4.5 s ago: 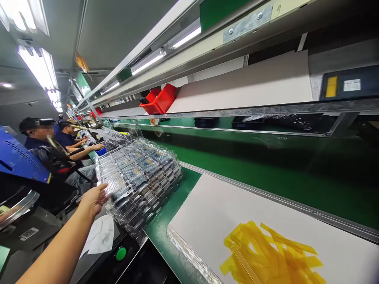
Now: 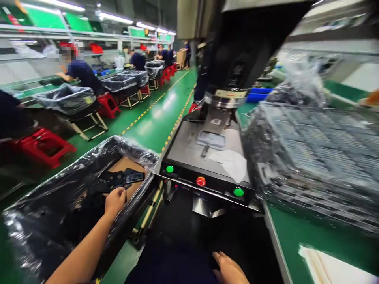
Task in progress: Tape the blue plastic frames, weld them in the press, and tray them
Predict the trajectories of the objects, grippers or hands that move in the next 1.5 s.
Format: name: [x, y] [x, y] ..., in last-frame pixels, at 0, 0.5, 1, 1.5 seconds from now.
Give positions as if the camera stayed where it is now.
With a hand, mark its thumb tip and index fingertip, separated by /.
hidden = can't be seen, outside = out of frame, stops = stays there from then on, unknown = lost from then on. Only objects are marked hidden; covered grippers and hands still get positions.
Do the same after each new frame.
stack of blue plastic frames: hidden hidden [100, 243] [102, 235]
left hand: [124, 192]/[124, 191] [104, 221]/[100, 223] [95, 230]/[83, 236] [108, 231]/[86, 232]
right hand: [217, 270]/[212, 254] [199, 245]/[199, 249] [195, 238]/[195, 240] [193, 236]/[191, 235]

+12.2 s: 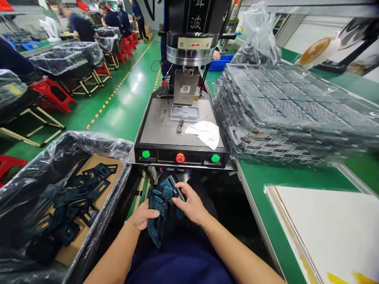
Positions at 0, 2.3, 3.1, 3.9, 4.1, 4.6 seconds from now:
stack of blue plastic frames: [163, 209] [168, 214] [165, 216] [164, 216] [161, 217] [162, 219]
left hand: [158, 215]/[166, 199] [168, 198]/[169, 199] [159, 204]/[172, 207] [155, 197]/[176, 202] stops
right hand: [173, 199]/[174, 187] [177, 204]/[183, 183] [179, 186]/[170, 179] [161, 199]/[158, 188] [159, 195]/[157, 189] [164, 185]/[156, 190]

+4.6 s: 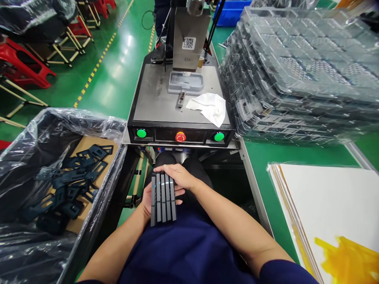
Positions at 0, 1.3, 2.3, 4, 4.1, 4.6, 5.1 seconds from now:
stack of blue plastic frames: [163, 198] [160, 191] [160, 191] [157, 194] [159, 194] [168, 194] [169, 184]
left hand: [156, 180]/[176, 182] [152, 189]/[161, 176] [154, 204]/[147, 175] [149, 201]/[152, 181] [153, 201]/[157, 180] [168, 204]/[158, 174] [170, 194]/[157, 170]
right hand: [163, 166]/[155, 171] [167, 206]/[166, 160] [172, 197]/[169, 177] [172, 198]/[169, 176] [171, 198]/[166, 177] [171, 199]/[168, 177] [166, 200]/[160, 183]

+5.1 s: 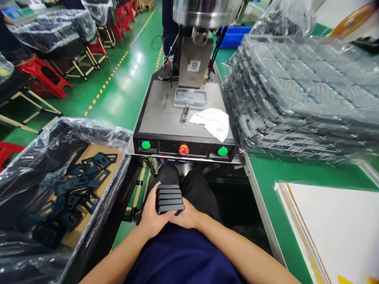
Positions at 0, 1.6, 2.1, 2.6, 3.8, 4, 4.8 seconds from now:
stack of blue plastic frames: [170, 199] [153, 109] stops
small bunch of blue plastic frames: hidden hidden [87, 232] [94, 227] [105, 211] [106, 210] [90, 205]
right hand: [166, 216]/[161, 197] [194, 204]/[184, 190] [162, 209]/[158, 204] [149, 195]/[151, 195] stops

